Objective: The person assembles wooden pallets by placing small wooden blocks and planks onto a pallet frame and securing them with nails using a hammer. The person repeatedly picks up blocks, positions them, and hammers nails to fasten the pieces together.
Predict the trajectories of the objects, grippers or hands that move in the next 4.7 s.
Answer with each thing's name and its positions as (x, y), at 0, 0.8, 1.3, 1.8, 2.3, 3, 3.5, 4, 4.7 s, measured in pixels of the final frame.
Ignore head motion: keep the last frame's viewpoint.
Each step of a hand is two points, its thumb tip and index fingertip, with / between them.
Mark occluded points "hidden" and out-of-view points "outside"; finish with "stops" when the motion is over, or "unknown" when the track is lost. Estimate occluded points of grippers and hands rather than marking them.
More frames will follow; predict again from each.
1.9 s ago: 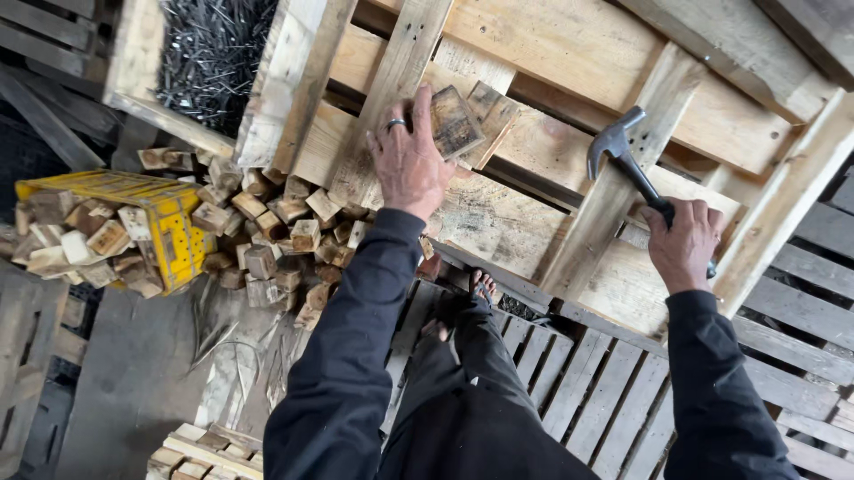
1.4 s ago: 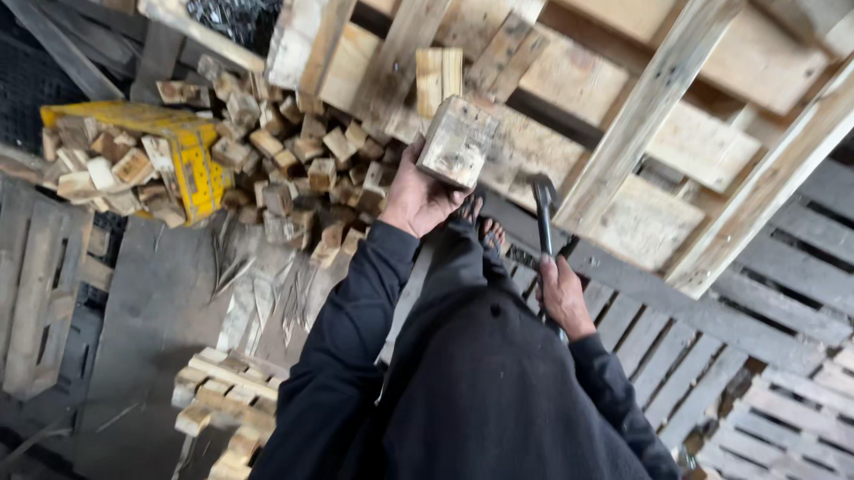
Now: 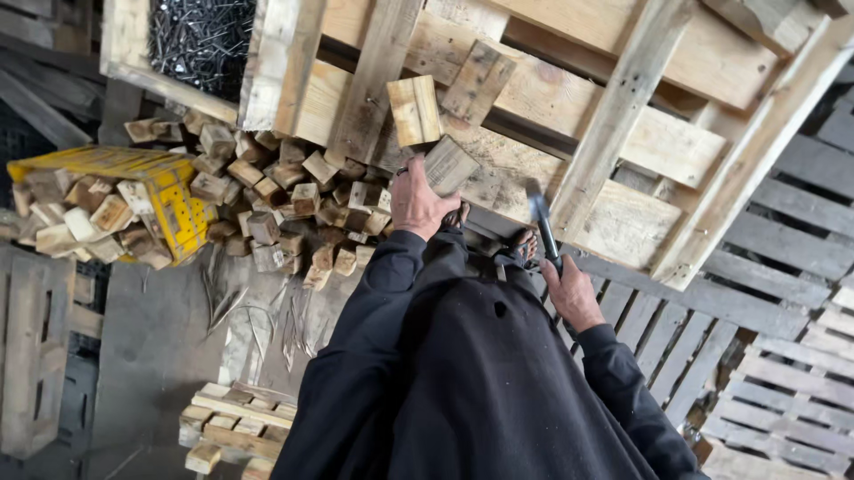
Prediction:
black claw hammer: (547, 240) (518, 247) (485, 224) (525, 219) (528, 222) (509, 193) (504, 192) (537, 167) (680, 315)
yellowish wooden block with orange side: (415, 109) (434, 98) (374, 103) (400, 127) (426, 150) (457, 139) (456, 143) (466, 136) (465, 132)
grey weathered wooden block: (447, 167) (433, 152) stops
left hand: (457, 194)/(422, 156) (419, 148)/(445, 73) (343, 101)/(365, 85) (392, 150)/(362, 130) (436, 183)/(376, 129) (458, 176)/(419, 123) (455, 180)/(421, 128) (463, 172)/(427, 123) (466, 168)/(426, 123)
right hand: (543, 261)/(558, 267) (510, 267)/(524, 277) (482, 255)/(498, 258) (519, 248)/(530, 253) (523, 244)/(528, 252) (520, 213)/(530, 216) (520, 228)/(530, 240) (538, 211)/(542, 224) (517, 291)/(518, 273)

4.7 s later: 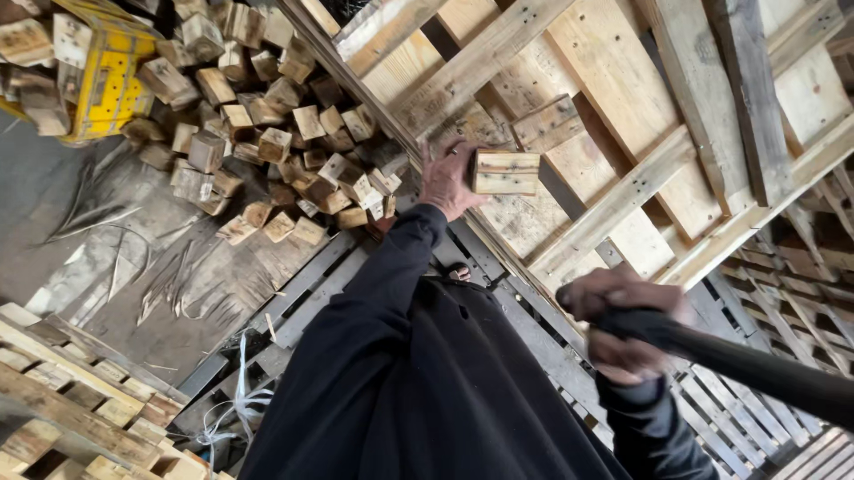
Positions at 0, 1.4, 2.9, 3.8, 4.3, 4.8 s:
black claw hammer: (727, 353) (539, 250) (683, 341) (534, 354) (497, 274) (504, 281)
yellowish wooden block with orange side: (506, 172) (463, 145) (489, 179) (485, 178) (443, 130) (499, 58)
left hand: (497, 201)/(484, 150) (435, 133)/(444, 153) (489, 218)/(460, 171) (463, 203)/(423, 156) (440, 144)/(385, 141) (485, 87)/(441, 28)
right hand: (591, 306)/(584, 294) (524, 270)/(519, 283) (565, 290)/(563, 276) (517, 375)/(514, 376) (489, 300)/(482, 309) (490, 300)/(481, 313)

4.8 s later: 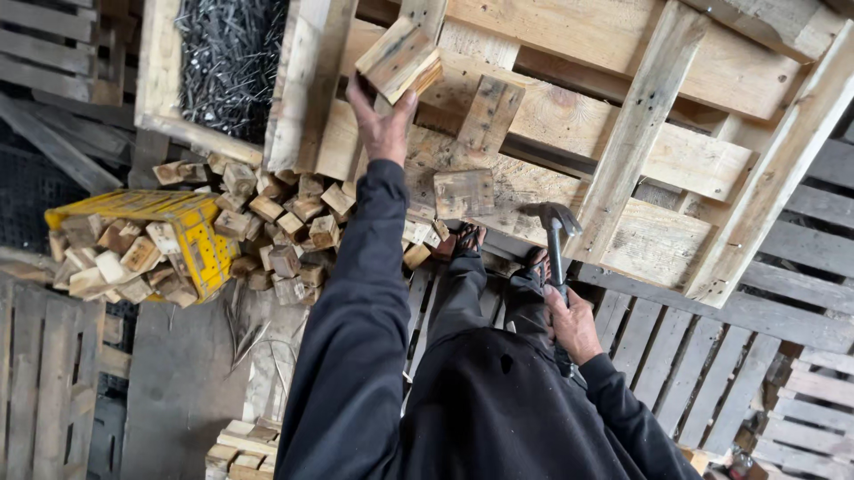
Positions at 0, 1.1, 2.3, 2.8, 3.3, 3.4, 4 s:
black claw hammer: (555, 260) (557, 251) (829, 290) (825, 291) (823, 338) (524, 224) (539, 210)
two-tone wooden block with nail marks: (490, 116) (454, 188) (467, 184) (473, 179) stops
left hand: (415, 90)/(345, 65) (459, 218)/(428, 161) (476, 212)/(428, 179) (485, 212)/(435, 173) (484, 202)/(434, 161) (480, 208)/(428, 164) (480, 200)/(427, 160)
right hand: (547, 288)/(546, 303) (550, 278)/(552, 291) (763, 311)/(682, 261) (725, 328)/(672, 264) (699, 354)/(636, 296) (544, 253)/(555, 258) (549, 245)/(566, 253)

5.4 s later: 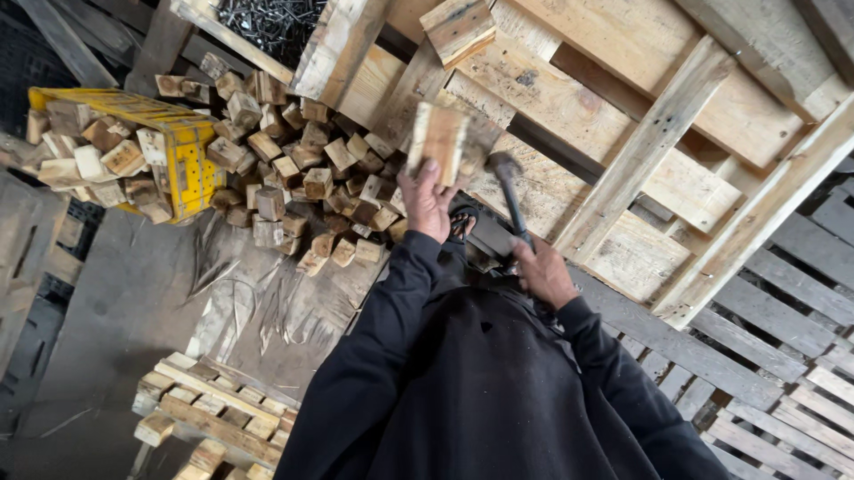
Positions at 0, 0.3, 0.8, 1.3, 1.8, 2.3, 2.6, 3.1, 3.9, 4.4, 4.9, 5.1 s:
black claw hammer: (515, 213) (551, 233) (541, 249) (541, 251) (545, 248) (735, 350) (614, 193) (661, 178) (558, 180) (560, 182) (558, 190) (569, 209)
grey weathered wooden block: (478, 139) (478, 139) (478, 139) (497, 122) (498, 117) stops
two-tone wooden block with nail marks: (436, 144) (444, 146) (463, 138) (474, 155) (473, 146) (474, 151) (474, 144) (487, 137) (503, 133) (512, 132) stops
left hand: (435, 163)/(416, 160) (451, 177)/(396, 144) (467, 197)/(435, 134) (451, 124)/(507, 124) (474, 182)/(448, 113) (477, 187)/(448, 135) (473, 178)/(446, 133) (481, 173)/(452, 126) (498, 164)/(476, 122) (499, 167)/(480, 127) stops
right hand: (515, 243)/(522, 262) (544, 260)/(548, 278) (529, 272)/(530, 286) (530, 272)/(529, 288) (533, 270)/(534, 287) (606, 302)/(594, 277) (573, 256)/(564, 254) (591, 259)/(592, 231) (560, 209)/(560, 223) (557, 214)/(557, 227) (561, 221)/(560, 238) (553, 235)/(553, 246)

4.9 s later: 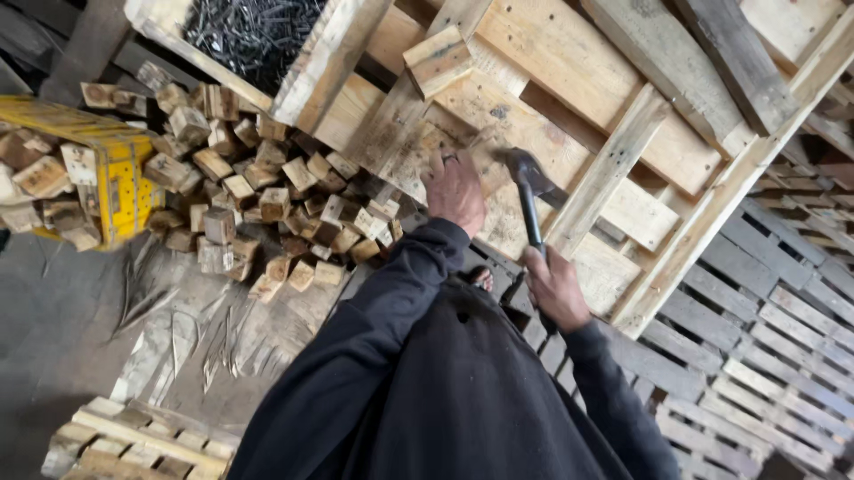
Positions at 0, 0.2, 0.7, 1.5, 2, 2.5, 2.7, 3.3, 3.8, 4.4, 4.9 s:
black claw hammer: (530, 217) (539, 234) (560, 243) (534, 244) (646, 296) (607, 261) (521, 223) (613, 285) (642, 234) (638, 244) (638, 244)
grey weathered wooden block: (472, 145) (472, 145) (472, 145) (472, 145) (472, 145) (472, 145) (472, 145) (472, 145) (472, 145) (467, 158) (465, 202)
two-tone wooden block with nail marks: (486, 165) (485, 166) (417, 146) (444, 169) (446, 180) (442, 184) (446, 184) (461, 252) (454, 210) (495, 233) (498, 217)
left hand: (471, 188)/(460, 158) (473, 192)/(457, 158) (412, 154)/(395, 133) (404, 155)/(443, 177) (412, 166)/(436, 175) (407, 166)/(426, 174) (399, 182)/(414, 186) (435, 225)/(455, 241) (435, 213)/(423, 196) (487, 151)/(472, 135) (485, 178)/(473, 176)
right hand: (534, 247)/(531, 261) (527, 259)/(525, 268) (552, 278)/(544, 294) (525, 268)/(521, 287) (557, 284)/(546, 276) (544, 281)/(535, 274) (529, 261)/(528, 277) (597, 312)/(603, 317) (600, 265)/(619, 246) (482, 259)/(511, 219) (479, 231)/(526, 215)

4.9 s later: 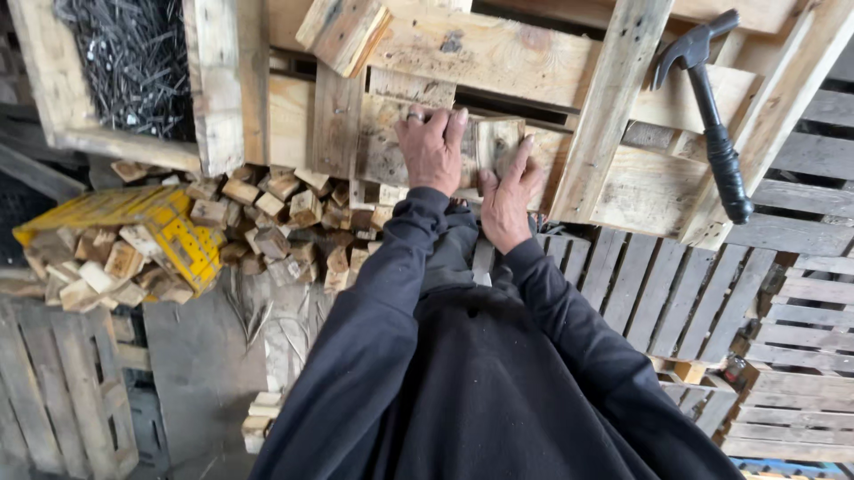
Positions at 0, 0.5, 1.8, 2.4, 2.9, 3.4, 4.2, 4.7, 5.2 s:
yellowish wooden block with orange side: (343, 31) (343, 31) (343, 31) (343, 31) (343, 31) (350, 6) (380, 169) stops
grey weathered wooden block: (451, 151) (451, 149) (519, 170) (507, 204) (523, 188) (525, 187) (519, 193) (572, 199) (512, 198)
two-tone wooden block with nail marks: (500, 149) (499, 151) (658, 218) (652, 228) (656, 211) (661, 211) (676, 222) stops
left hand: (463, 112)/(453, 112) (446, 108)/(446, 88) (515, 205)/(522, 117) (513, 240)/(528, 184) (518, 212)/(540, 164) (389, 37)/outside (374, 194)/(394, 135) (596, 201)/(587, 154) (577, 169)/(567, 149)
right hand: (485, 172)/(534, 134) (470, 185)/(533, 124) (674, 235)/(676, 193) (666, 245)/(666, 200) (672, 235)/(676, 191) (675, 235)/(678, 187) (528, 224)/(512, 174) (602, 193)/(630, 152) outside

